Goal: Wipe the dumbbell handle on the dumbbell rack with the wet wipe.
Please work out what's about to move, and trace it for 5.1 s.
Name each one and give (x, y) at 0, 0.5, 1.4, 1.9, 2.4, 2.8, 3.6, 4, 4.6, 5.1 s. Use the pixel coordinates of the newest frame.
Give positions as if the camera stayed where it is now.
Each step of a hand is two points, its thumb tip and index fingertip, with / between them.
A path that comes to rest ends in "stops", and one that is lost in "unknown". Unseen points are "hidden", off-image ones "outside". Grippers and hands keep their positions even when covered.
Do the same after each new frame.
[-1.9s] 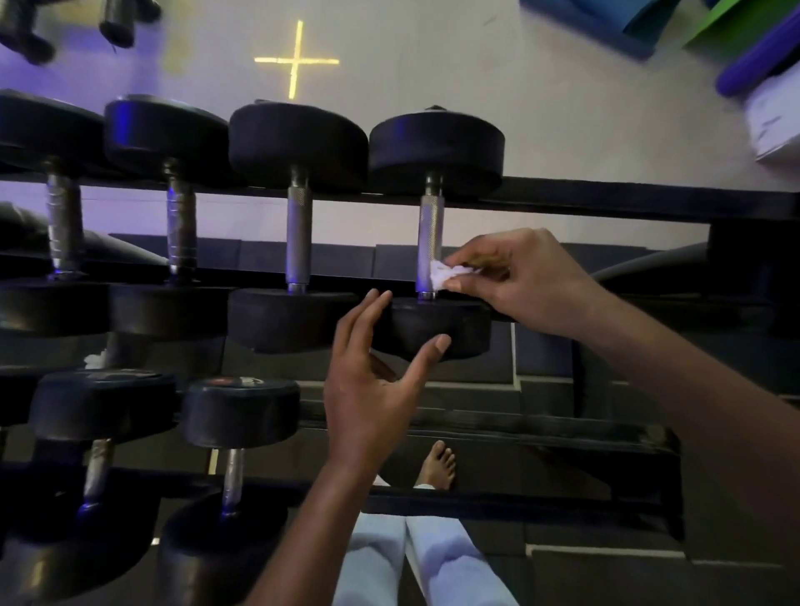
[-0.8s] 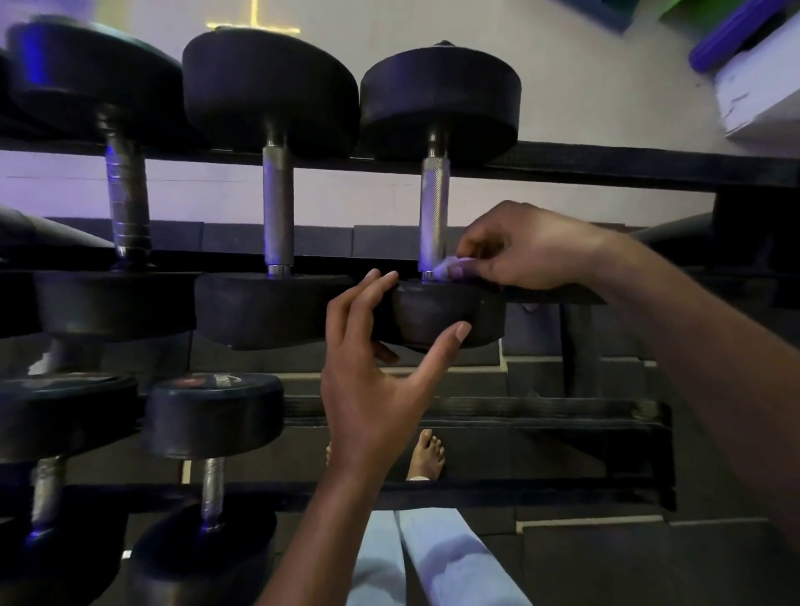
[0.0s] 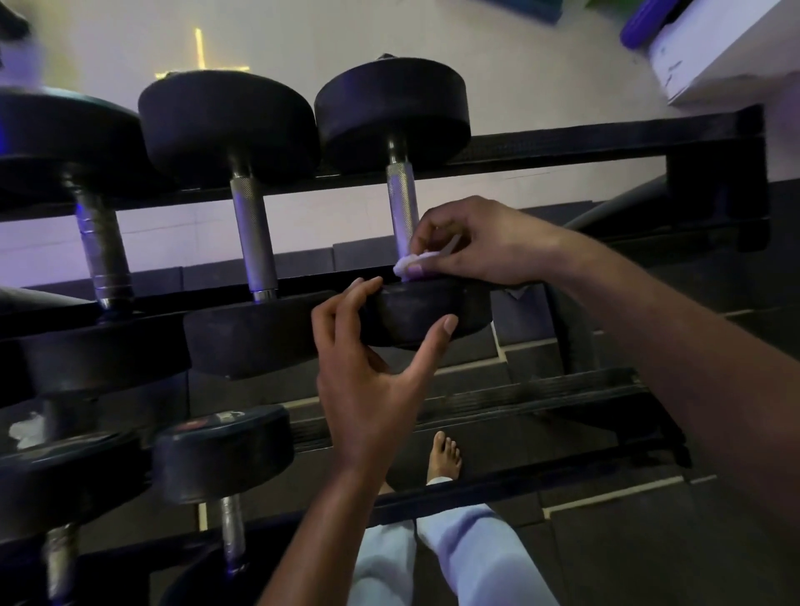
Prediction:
crumpled white wet wipe: (414, 264) (402, 195) (386, 160) (427, 160) (423, 173) (420, 162) (412, 219) (371, 183) (382, 215) (392, 267)
left hand: (447, 323)/(378, 278) (449, 325)/(381, 276) (450, 323)/(378, 274) (449, 330)/(379, 276) (448, 334)/(380, 279) (447, 333)/(380, 278) (447, 330)/(379, 279) (430, 342)/(348, 286) stops
right hand: (405, 267)/(418, 259) (397, 186)/(414, 185) (370, 169)/(403, 184) (411, 184)/(408, 173) (421, 203)/(418, 178) (409, 172)/(411, 169) (412, 223)/(415, 226) (366, 172)/(375, 177) (402, 196)/(397, 210) (399, 258)/(400, 268)

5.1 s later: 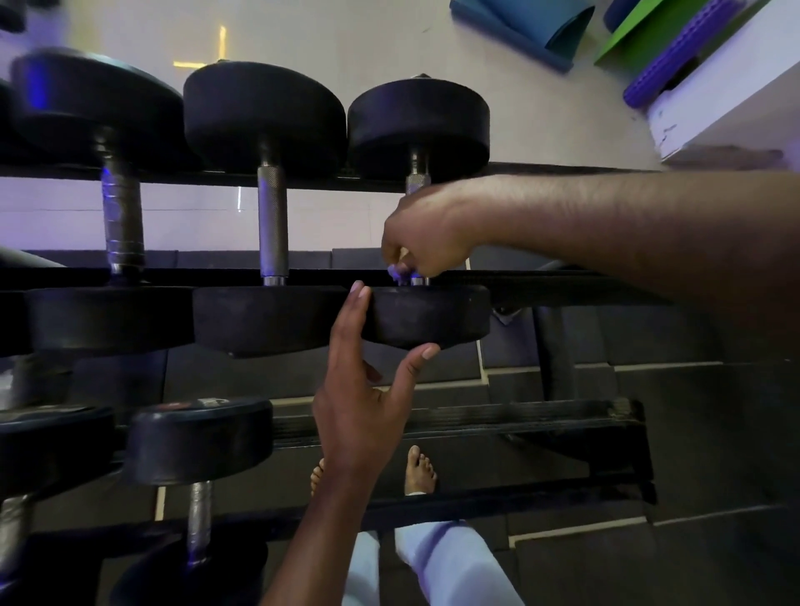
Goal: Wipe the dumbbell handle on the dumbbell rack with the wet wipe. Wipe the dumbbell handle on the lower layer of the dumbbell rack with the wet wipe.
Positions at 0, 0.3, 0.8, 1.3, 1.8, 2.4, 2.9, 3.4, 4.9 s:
crumpled white wet wipe: (399, 271) (397, 276) (417, 265) (550, 309) (448, 552) outside hidden hidden outside
left hand: (429, 349)/(361, 286) (428, 352)/(360, 289) (427, 341)/(362, 281) (432, 409)/(382, 359) outside/(263, 562) outside unknown
right hand: (408, 263)/(406, 273) (407, 270)/(398, 281) (416, 262)/(418, 268) (553, 306)/(531, 302) (437, 578)/(424, 542) unknown

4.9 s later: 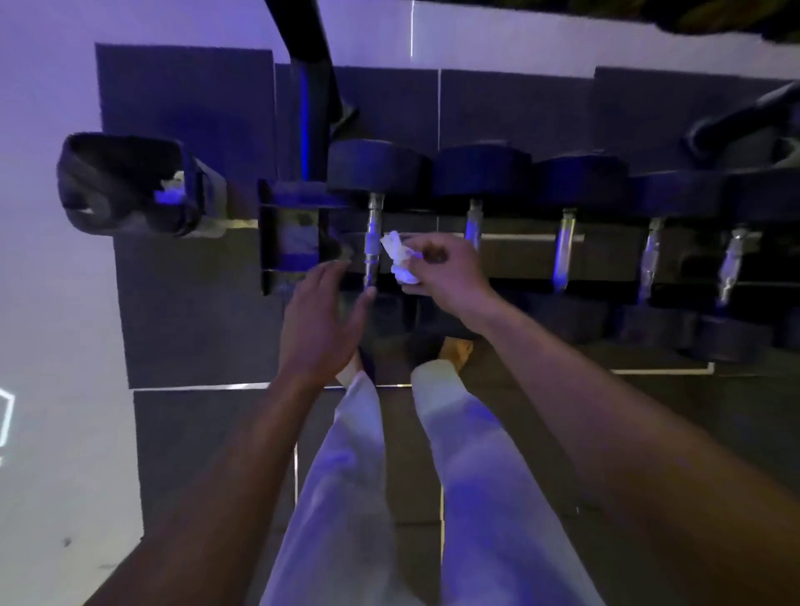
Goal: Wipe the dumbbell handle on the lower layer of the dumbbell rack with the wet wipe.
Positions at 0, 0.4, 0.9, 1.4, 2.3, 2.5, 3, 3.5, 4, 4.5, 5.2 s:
crumpled white wet wipe: (401, 256) (367, 250) (353, 277) (356, 274) (360, 272) (371, 215) (361, 206) (372, 207) (387, 208) (388, 237) (352, 210)
left hand: (369, 292)/(348, 268) (351, 287)/(335, 275) (346, 295)/(328, 282) stops
right hand: (410, 265)/(405, 258) (380, 260)/(375, 251) (355, 273)/(367, 261) (372, 269)/(374, 267) (372, 278)/(369, 269) (370, 217)/(380, 213) (358, 203)/(382, 217) (373, 205)/(379, 220) (375, 218)/(375, 220) (373, 238)/(379, 246) (364, 213)/(361, 202)

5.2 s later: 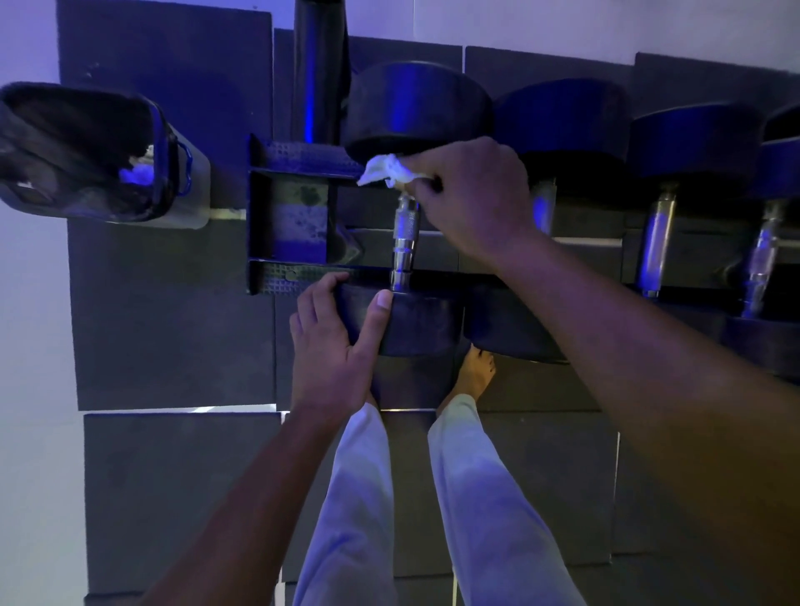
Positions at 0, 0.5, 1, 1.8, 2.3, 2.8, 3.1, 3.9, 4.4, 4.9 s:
crumpled white wet wipe: (388, 171) (389, 206) (413, 220) (461, 247) (613, 233) (547, 259) (515, 271) (539, 274) (546, 273) (534, 270)
right hand: (407, 173)/(400, 162) (422, 182)/(420, 188) unknown

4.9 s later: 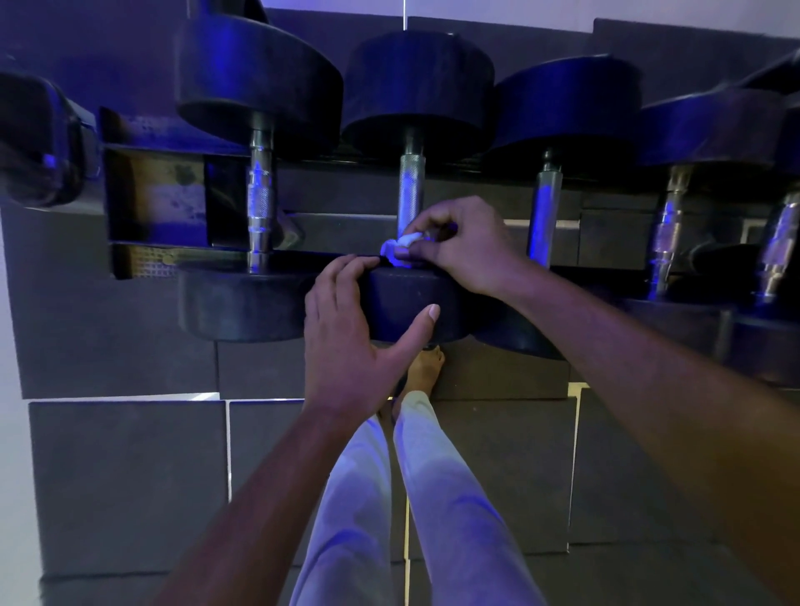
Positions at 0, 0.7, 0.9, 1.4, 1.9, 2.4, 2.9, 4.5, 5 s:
crumpled white wet wipe: (402, 249) (407, 216) (408, 176) (405, 164) (408, 159) (419, 162) (443, 178) (396, 196) (380, 186)
left hand: (428, 309)/(372, 265) (427, 308)/(370, 264) (428, 310)/(370, 264) (429, 309)/(371, 263) (429, 308)/(370, 262) (428, 307)/(371, 262) (428, 306)/(371, 262) (427, 307)/(368, 261) (424, 313)/(351, 259)
right hand: (402, 248)/(409, 243) (398, 211)/(425, 201) (397, 161)/(431, 165) (413, 145)/(428, 185) (390, 154)/(420, 177) (396, 147)/(418, 172) (433, 177)/(448, 167) (387, 182)/(392, 177) (423, 167)/(411, 177)

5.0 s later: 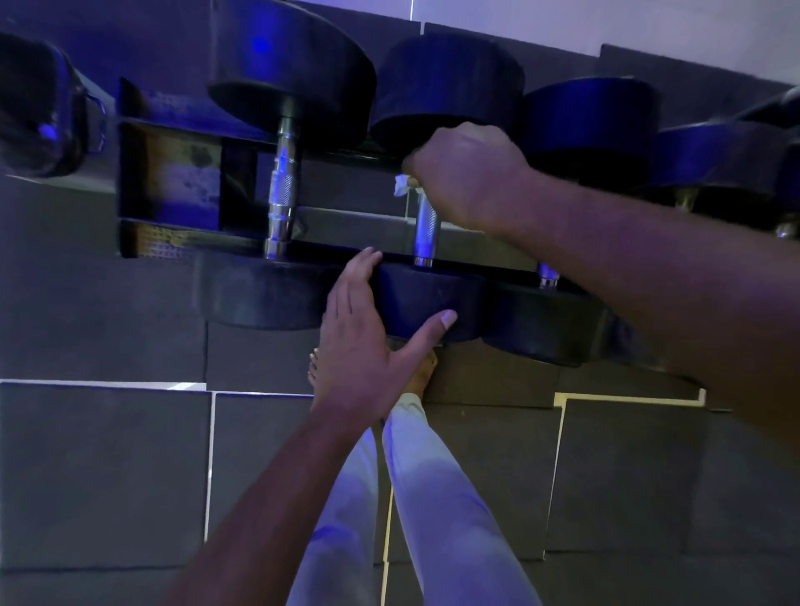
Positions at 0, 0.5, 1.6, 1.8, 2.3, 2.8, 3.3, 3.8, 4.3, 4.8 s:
crumpled white wet wipe: (404, 185) (406, 248) (618, 244) (609, 260) (589, 247) (541, 276) (548, 275) (555, 275) (562, 271) (556, 275)
left hand: (443, 312)/(373, 254) (441, 315)/(376, 256) (593, 298)/(550, 271) (589, 311)/(542, 284) (589, 314)/(539, 287) (587, 330)/(535, 285) stops
right hand: (449, 169)/(435, 179) (415, 226)/(393, 230) (633, 234)/(635, 233) (613, 248)/(612, 241) (591, 256)/(578, 237) (559, 278)/(554, 269) unknown

